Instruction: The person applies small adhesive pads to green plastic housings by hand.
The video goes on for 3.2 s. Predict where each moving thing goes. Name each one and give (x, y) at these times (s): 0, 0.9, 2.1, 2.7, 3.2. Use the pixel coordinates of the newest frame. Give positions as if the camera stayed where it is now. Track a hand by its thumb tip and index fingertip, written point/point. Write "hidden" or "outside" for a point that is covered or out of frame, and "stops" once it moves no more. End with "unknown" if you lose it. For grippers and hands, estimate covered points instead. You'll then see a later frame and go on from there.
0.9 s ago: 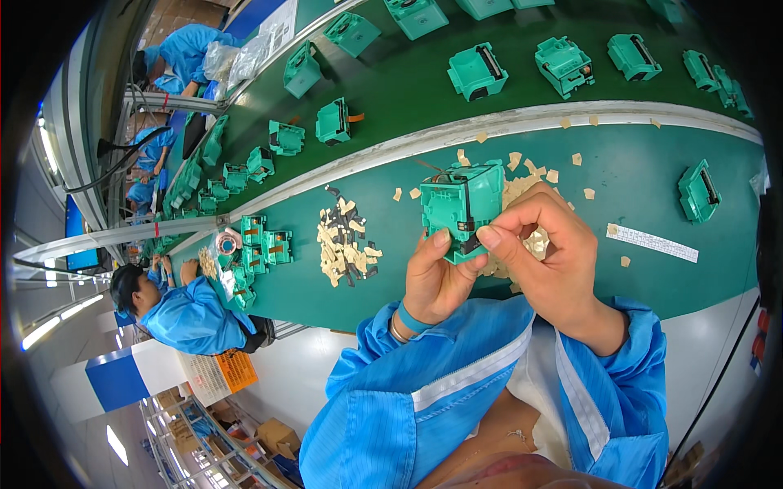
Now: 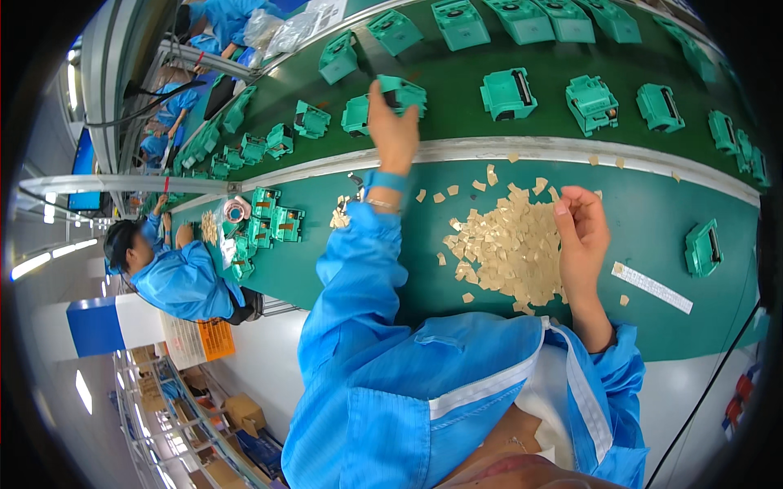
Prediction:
green plastic housing: (401, 97) (388, 107) stops
small adhesive pad with tan backing: hidden hidden (485, 242) (511, 254) (520, 265)
left hand: (416, 106)/(376, 81) (357, 210)/(352, 204) (472, 242)/(474, 229) (496, 262)/(499, 253) (498, 264)/(513, 254)
right hand: (558, 206)/(563, 190) (553, 221)/(555, 213) (504, 244)/(502, 225) (515, 260)/(516, 256) (517, 277)/(521, 274)

